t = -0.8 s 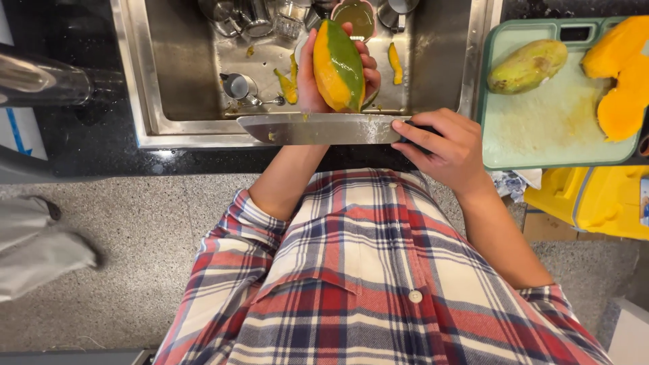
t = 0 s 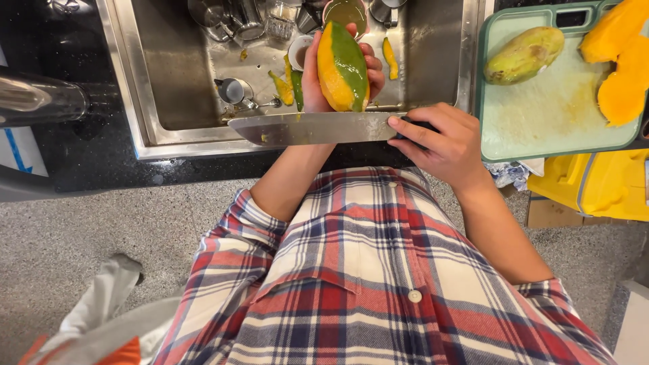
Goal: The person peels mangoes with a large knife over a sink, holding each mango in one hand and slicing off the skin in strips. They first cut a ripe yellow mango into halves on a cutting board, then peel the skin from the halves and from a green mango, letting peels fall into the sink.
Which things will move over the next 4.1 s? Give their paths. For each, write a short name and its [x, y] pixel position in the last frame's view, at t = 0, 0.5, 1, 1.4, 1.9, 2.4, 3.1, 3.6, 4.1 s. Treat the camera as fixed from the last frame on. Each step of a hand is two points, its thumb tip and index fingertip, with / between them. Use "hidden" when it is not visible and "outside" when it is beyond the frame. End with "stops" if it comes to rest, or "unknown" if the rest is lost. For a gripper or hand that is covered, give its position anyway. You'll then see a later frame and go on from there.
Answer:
partly peeled green mango: [343, 68] [340, 68] [341, 71] [339, 74] [337, 81] [341, 83] [342, 91] [351, 94] [361, 83]
large knife with black handle: [340, 128] [343, 129] [358, 124] [355, 127] [354, 131] [339, 131] [345, 122] [341, 112] [348, 102]
left hand: [317, 31]/[349, 22] [314, 33]/[348, 26] [316, 35]/[351, 28] [319, 36]/[359, 31] [314, 40]/[358, 39] [309, 43]/[356, 33] [314, 44]/[357, 30] [334, 52]/[376, 29] [311, 97]/[356, 39]
right hand: [390, 140]/[392, 120] [392, 142]/[395, 122] [404, 138]/[409, 120] [406, 142]/[409, 122] [409, 142]/[410, 119] [404, 142]/[405, 119] [410, 139]/[411, 115] [402, 138]/[402, 108] [408, 129]/[411, 103]

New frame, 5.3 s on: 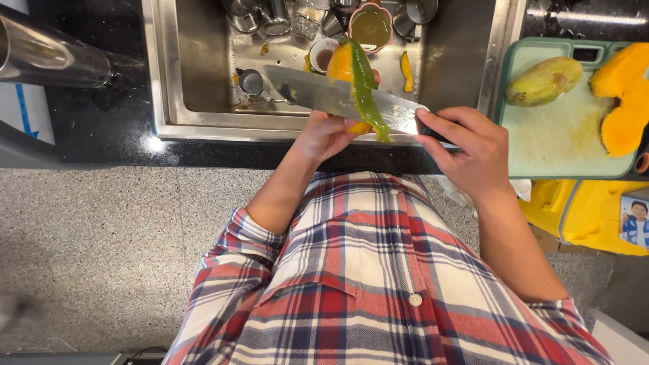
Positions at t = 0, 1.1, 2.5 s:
partly peeled green mango: [351, 87] [355, 93] [324, 87]
large knife with black handle: [368, 104] [362, 83] [430, 56]
left hand: [357, 125]/[354, 58] [342, 97]/[366, 90] [313, 74]/[336, 73]
right hand: [417, 137]/[422, 113] [417, 121]/[420, 96] [445, 89]/[457, 70]

